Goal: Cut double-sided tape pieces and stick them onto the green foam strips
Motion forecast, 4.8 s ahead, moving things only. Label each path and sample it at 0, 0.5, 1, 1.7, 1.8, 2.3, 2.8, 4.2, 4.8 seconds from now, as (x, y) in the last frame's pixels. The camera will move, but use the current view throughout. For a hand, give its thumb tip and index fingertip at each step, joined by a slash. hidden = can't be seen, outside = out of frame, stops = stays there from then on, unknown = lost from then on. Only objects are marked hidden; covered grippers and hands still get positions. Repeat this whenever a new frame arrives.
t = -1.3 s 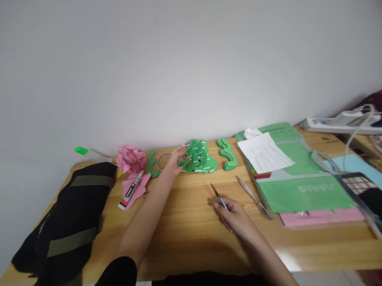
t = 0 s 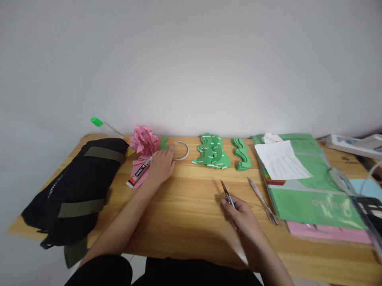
thread snips with blue handles: (228, 195) (228, 195) (221, 195) (222, 208) (222, 210) (227, 211) (224, 212) (242, 200) (225, 192)
wavy green foam strip: hidden hidden (192, 185) (203, 207) (203, 210) (192, 202) (187, 199) (176, 198) (176, 198)
wavy green foam strip: hidden hidden (194, 185) (207, 209) (208, 212) (208, 211) (207, 210) (208, 204) (208, 195)
small white double-sided tape piece: hidden hidden (179, 179) (195, 201) (195, 201) (178, 198) (171, 196) (223, 202) (211, 196)
left hand: (171, 160)/(173, 146) (166, 159)/(167, 142) (188, 200)/(177, 181) (201, 229)/(197, 204) (201, 230)/(194, 204) (195, 236)/(179, 199) (181, 215)/(170, 195) (221, 247)/(226, 237) (212, 226)/(212, 209)
right hand: (219, 198)/(227, 209) (219, 198)/(227, 209) (213, 196)/(211, 206) (202, 213)/(214, 226) (204, 215)/(216, 228) (207, 219)/(216, 222) (205, 222)/(218, 226) (225, 202)/(229, 209) (215, 196)/(216, 203)

